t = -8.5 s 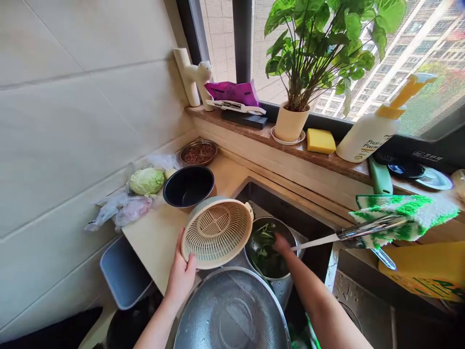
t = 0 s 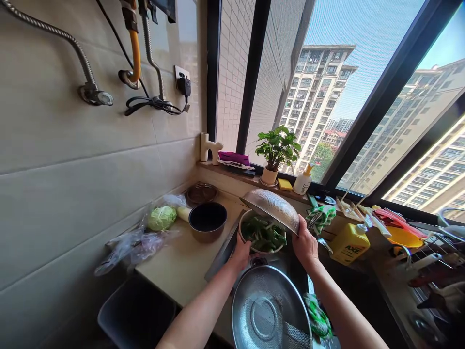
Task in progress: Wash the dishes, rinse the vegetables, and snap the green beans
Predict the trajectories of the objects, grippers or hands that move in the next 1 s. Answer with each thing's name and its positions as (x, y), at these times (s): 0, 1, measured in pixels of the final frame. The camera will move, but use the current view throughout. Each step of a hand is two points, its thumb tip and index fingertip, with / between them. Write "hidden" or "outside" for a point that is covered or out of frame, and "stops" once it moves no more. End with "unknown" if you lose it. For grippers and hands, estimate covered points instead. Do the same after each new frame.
beige plastic colander: (262, 234) (177, 267)
leafy green vegetables: (262, 233) (179, 267)
solid steel basin: (271, 209) (298, 229)
left hand: (253, 240)/(245, 230) (159, 287)/(153, 280)
right hand: (296, 231)/(300, 218) (294, 262)/(295, 259)

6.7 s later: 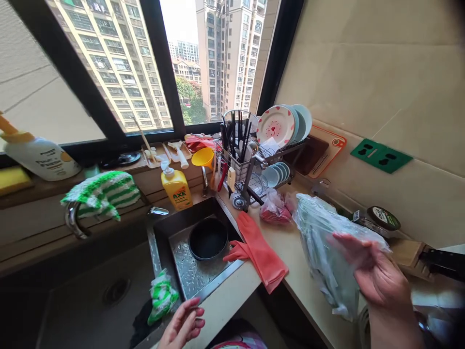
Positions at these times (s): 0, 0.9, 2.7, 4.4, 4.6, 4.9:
bag of green beans: (331, 250) outside outside outside (83, 337) (109, 331)
clear plastic bag: (336, 250) outside hidden outside outside outside
left hand: (193, 308)/(197, 300) outside outside unknown
right hand: (371, 243)/(362, 245) outside unknown

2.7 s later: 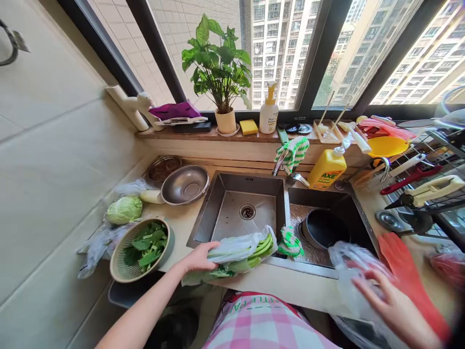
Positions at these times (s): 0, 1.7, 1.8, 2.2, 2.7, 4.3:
bag of green beans: (236, 255) (240, 223) (245, 225) (248, 231) (241, 230) (241, 230)
clear plastic bag: hidden (264, 241) (275, 230) (314, 251) (264, 276) (105, 316)

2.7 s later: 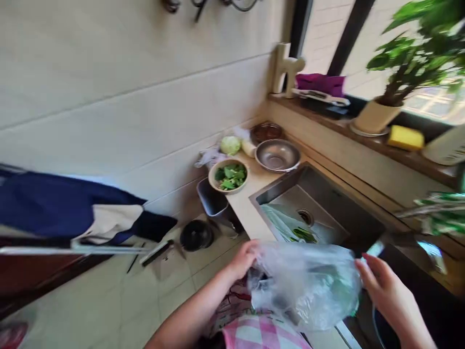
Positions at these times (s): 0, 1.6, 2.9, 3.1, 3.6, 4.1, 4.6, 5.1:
clear plastic bag: (305, 283) (188, 189) (207, 189) (210, 192) (206, 187) (205, 184) (209, 188) (208, 188)
left hand: (265, 253)/(266, 253) (186, 181)/(190, 178) (208, 172)/(208, 173) (208, 172)/(208, 174) (206, 173)/(206, 173) (205, 170)/(208, 176) (206, 172)/(207, 173) (209, 175)/(209, 178)

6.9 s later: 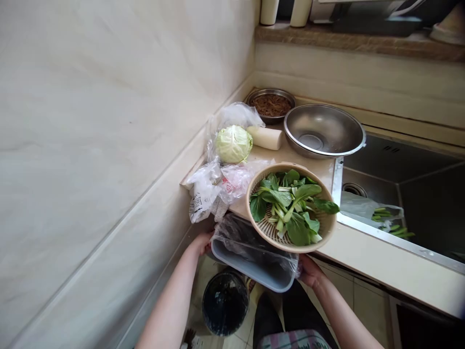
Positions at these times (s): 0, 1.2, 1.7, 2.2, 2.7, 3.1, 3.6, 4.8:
bag of green beans: (373, 215) (373, 215) (373, 215) (373, 215) (361, 210) (393, 203) outside outside
clear plastic bag: (254, 247) (252, 251) (251, 260) stops
dark scouring pad: hidden hidden hidden hidden (423, 239) (423, 239) (405, 234) outside
left hand: (223, 230)/(222, 232) (215, 271)/(216, 259) unknown
right hand: (290, 246)/(289, 250) (300, 255)/(292, 254) (387, 327)/(379, 329) (415, 206)/(412, 204) (427, 201)/(427, 207) (439, 195)/(439, 200) (400, 227)/(399, 227) outside

